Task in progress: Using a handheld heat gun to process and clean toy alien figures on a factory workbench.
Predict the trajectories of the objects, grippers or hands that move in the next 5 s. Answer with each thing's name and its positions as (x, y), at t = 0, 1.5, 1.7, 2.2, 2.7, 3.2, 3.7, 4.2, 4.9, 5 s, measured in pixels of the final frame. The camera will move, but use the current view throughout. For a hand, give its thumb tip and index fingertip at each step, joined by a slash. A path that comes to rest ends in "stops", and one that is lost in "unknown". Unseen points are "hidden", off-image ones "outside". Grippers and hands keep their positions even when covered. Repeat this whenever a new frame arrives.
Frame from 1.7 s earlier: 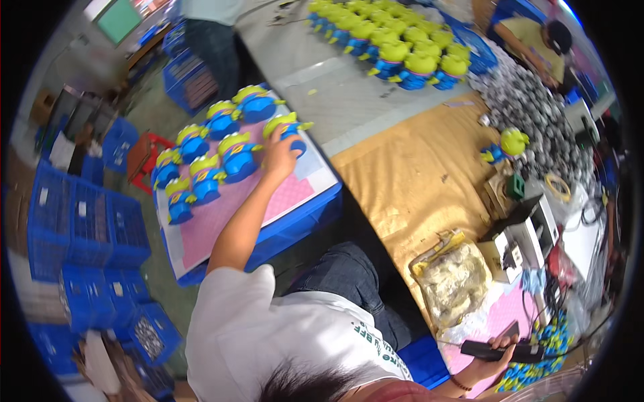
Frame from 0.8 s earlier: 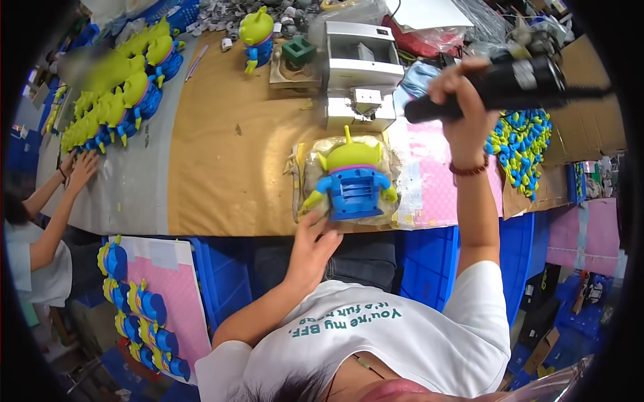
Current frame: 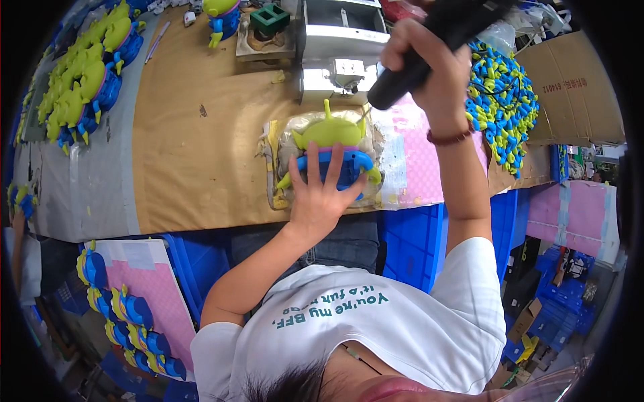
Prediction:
black electric screwdriver: (443, 38) (470, 116) (450, 22) (448, 48) (398, 128) (388, 154) (469, 91) (388, 7) (466, 179) (463, 179)
left hand: (351, 191)/(363, 175) (351, 206)/(361, 191) (353, 203)/(361, 192) (355, 204)/(363, 192) (356, 206)/(361, 192) (355, 211)/(360, 196) (346, 201)/(357, 179) (333, 197)/(344, 158) (332, 198)/(330, 150) (333, 199)/(330, 151)
right hand: (406, 36)/(393, 8) (423, 137)/(427, 88) (396, 19)/outside (400, 49)/outside (334, 165)/(336, 104) (321, 192)/(333, 163) (391, 105)/(401, 67) (338, 24)/(347, 25) (406, 200)/(422, 130) (401, 204)/(417, 137)

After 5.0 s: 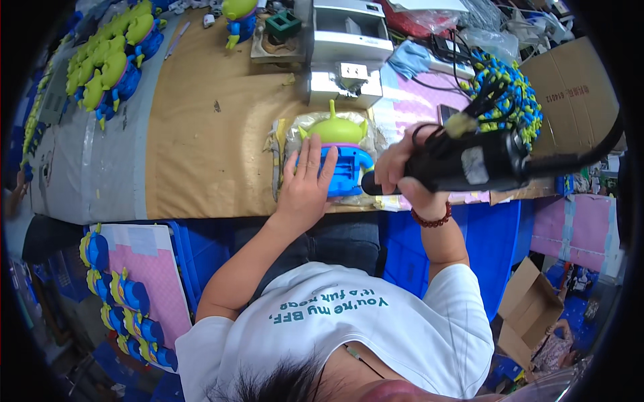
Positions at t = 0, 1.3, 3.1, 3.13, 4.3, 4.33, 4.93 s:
black electric screwdriver: (451, 166) (382, 31) (365, 78) (397, 95) (471, 161) (472, 159) (449, 145)
green and blue toy alien: (334, 156) (333, 157) (337, 187) (336, 188) (214, 16) stops
left hand: (335, 195)/(334, 148) (303, 198)/(303, 153) (291, 170)/(282, 160) (293, 168)/(282, 160) (222, 48)/(203, 40) (222, 52)/(201, 42) (111, 234)/(98, 224)
right hand: (393, 189)/(408, 128) (341, 35)/(350, 32) (327, 199)/(330, 138) (351, 185)/(354, 130) (469, 164)/(468, 138) (468, 162)/(467, 137) (456, 133)/(448, 116)

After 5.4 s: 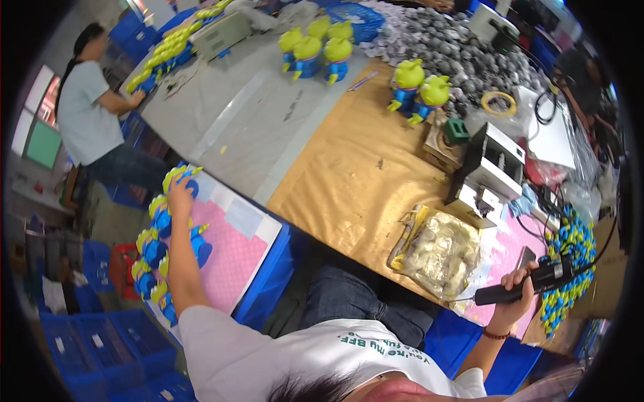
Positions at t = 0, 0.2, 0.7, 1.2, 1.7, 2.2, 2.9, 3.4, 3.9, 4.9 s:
black electric screwdriver: (523, 284) (531, 288) (572, 235) (537, 171) (554, 242) (526, 266) (518, 277) (543, 177) (545, 219) (499, 258)
green and blue toy alien: (181, 184) (177, 175) (448, 250) (448, 254) stops
left hand: (188, 190)/(186, 177) (172, 176)/(168, 165) (411, 260)/(418, 241) (403, 313)/(416, 298) (437, 280)/(461, 280) (440, 282)/(458, 279) (438, 282)/(456, 277) (407, 276)/(420, 243) (415, 279)/(423, 244) (412, 280)/(422, 245)
right hand: (529, 283)/(532, 265) (531, 287)/(535, 267) (556, 217)/(567, 208) (520, 164)/(523, 156) (532, 241)/(539, 204) (494, 271)/(507, 247) (478, 273)/(496, 257) (521, 168)/(529, 157) (525, 214)/(525, 193) (458, 270)/(472, 241)

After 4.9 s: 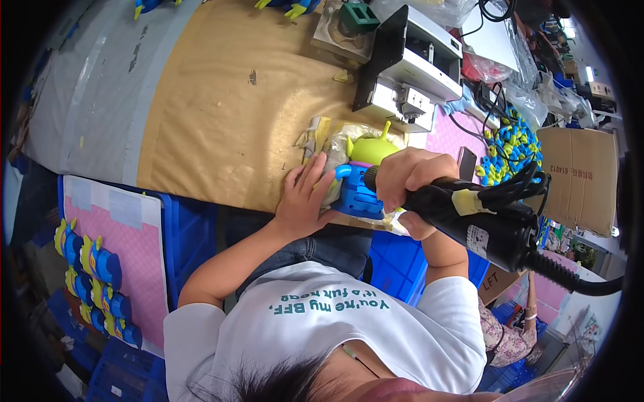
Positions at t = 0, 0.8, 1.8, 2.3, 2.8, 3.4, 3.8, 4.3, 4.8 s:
black electric screwdriver: (458, 211) (436, 189) (521, 140) (489, 243) (473, 271) (512, 96) (490, 95) (484, 220) (459, 240)
right hand: (394, 227)/(411, 187) (377, 192)/(389, 166) (489, 132)/(497, 98) (444, 258)/(465, 209) (426, 281)/(442, 256) (471, 84)/(472, 86) (464, 83)/(460, 80) (417, 239)/(435, 169) (389, 253)/(408, 211)

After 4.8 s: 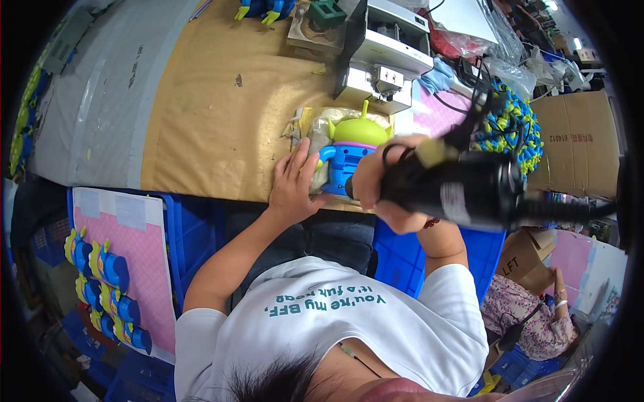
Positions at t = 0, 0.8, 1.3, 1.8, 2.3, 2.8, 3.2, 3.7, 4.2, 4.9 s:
black electric screwdriver: (438, 187) (468, 181) (498, 169) (484, 178) (475, 174) (472, 179) (481, 198) (445, 150) (433, 134) (428, 132)
green and blue toy alien: (352, 156) (354, 156) (196, 6) outside stops
thin purple pen: (201, 9) (201, 9) (201, 9) (201, 9) (207, 13) (329, 104) (422, 102) stops
left hand: (327, 194)/(317, 154) (336, 169)/(320, 154) (194, 44)/(189, 42) (220, 2)/(211, 5) (203, 27)/(194, 26) (321, 106)/(320, 103) (421, 127)/(419, 131) (361, 138)/(367, 130) (264, 126)/(269, 115) (117, 250)/(98, 238)
right hand: (367, 213)/(375, 162) (430, 215)/(437, 159) (513, 170)/(505, 150) (489, 178)/(485, 164) (478, 170)/(474, 156) (469, 185)/(461, 164) (470, 209)/(465, 184) (435, 150)/(430, 142) (424, 133)/(416, 125) (418, 133)/(411, 128)

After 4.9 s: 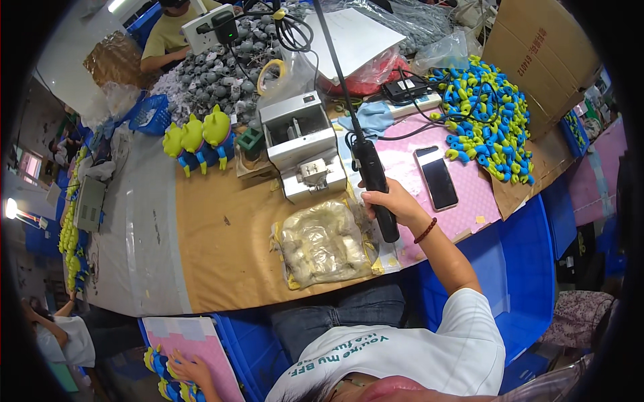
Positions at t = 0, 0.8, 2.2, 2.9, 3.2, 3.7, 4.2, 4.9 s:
black electric screwdriver: (375, 188) (377, 189) (393, 177) (395, 185) (412, 154) (315, 116) (325, 140) (351, 223)
green and blue toy alien: (181, 368) (184, 368) (188, 365) (160, 331) (286, 276) (326, 245) stops
left hand: (189, 358)/(171, 350) (195, 368)/(175, 362) (194, 361)/(179, 367) (159, 346)/(163, 329) (269, 299)/(298, 266) (316, 288)/(333, 282) (345, 272)/(352, 248) (339, 262)/(349, 247)
right hand: (362, 197)/(362, 192) (364, 196)/(362, 189) (382, 176)/(378, 169) (383, 180)/(379, 172) (395, 162)/(389, 138) (283, 138)/(287, 122) (299, 152)/(298, 125) (329, 256)/(322, 226)

